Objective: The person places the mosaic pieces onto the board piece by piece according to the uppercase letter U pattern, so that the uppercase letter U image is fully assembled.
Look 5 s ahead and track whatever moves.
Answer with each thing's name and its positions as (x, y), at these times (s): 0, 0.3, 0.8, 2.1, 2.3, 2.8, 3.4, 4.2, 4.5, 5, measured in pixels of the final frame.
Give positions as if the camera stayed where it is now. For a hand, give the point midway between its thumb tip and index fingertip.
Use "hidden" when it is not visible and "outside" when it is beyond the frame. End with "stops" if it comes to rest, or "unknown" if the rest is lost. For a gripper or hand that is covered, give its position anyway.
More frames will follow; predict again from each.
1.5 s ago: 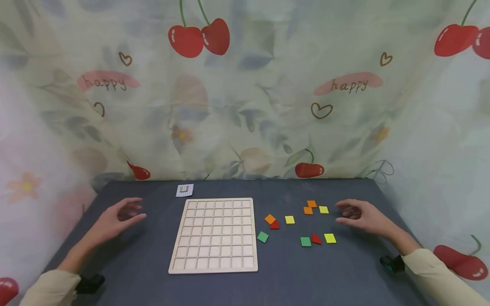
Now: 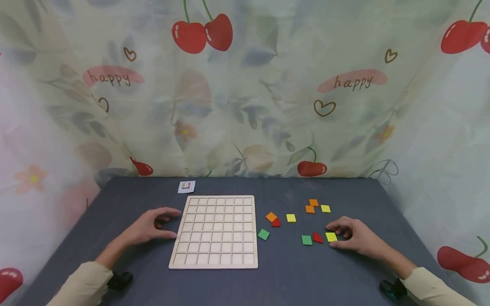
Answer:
yellow square tile: (332, 237) (331, 237) (331, 237) (315, 220) (307, 218) (285, 216) (261, 217) (225, 212) (211, 209) (204, 208)
right hand: (325, 233) (326, 234) (326, 234) (310, 218) (303, 215) (283, 213) (260, 213) (227, 207) (214, 206) (206, 204)

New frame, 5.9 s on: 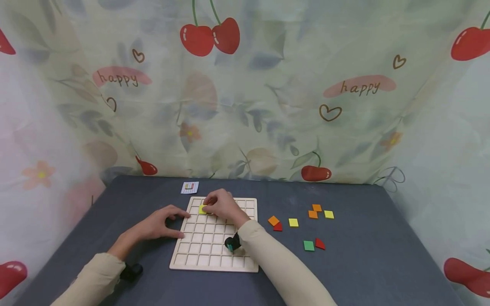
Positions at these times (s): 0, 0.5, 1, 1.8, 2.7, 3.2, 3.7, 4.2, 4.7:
right hand: (205, 206) (204, 206) (205, 205) (221, 198) (254, 196) (277, 202) (288, 211) (289, 217) (289, 220)

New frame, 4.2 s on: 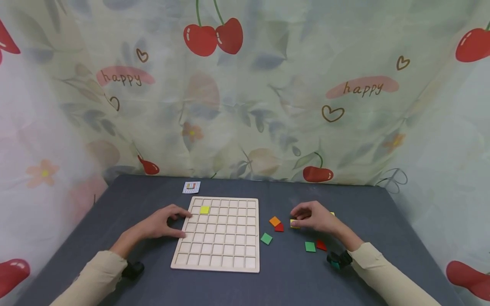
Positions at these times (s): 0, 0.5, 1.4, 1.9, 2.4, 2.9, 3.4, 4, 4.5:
yellow square tile: (294, 224) (295, 223) (295, 223) (295, 224) (294, 225) (294, 220) (291, 220) (280, 223) (268, 225)
right hand: (291, 218) (290, 220) (292, 222) (292, 222) (291, 222) (291, 216) (290, 216) (279, 218) (268, 221)

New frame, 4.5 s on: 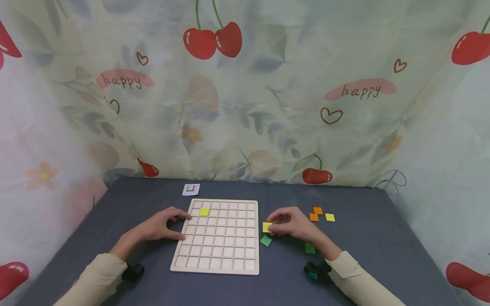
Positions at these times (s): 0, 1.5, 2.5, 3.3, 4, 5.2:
yellow square tile: (267, 227) (229, 223) (212, 218) (204, 219) stops
right hand: (267, 223) (231, 218) (214, 212) (206, 213) stops

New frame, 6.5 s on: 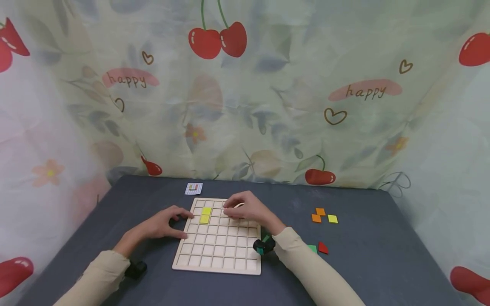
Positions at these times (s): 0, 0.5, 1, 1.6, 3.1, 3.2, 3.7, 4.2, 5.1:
yellow square tile: (332, 218) (332, 218) hidden hidden (332, 219) (332, 219) (334, 217) (333, 217) (303, 212)
right hand: (226, 207) (252, 208) (283, 211) (311, 211) (328, 214) (328, 215) (329, 216) (329, 213) (300, 207)

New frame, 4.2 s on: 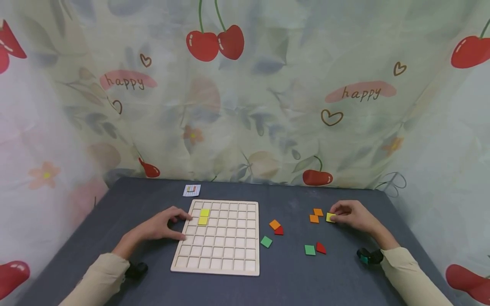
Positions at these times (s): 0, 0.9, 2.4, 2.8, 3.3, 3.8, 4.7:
yellow square tile: (331, 218) (300, 212) (252, 227) (232, 228) (215, 227) (205, 227) (201, 229)
right hand: (327, 213) (298, 208) (251, 223) (233, 224) (216, 222) (207, 222) (203, 224)

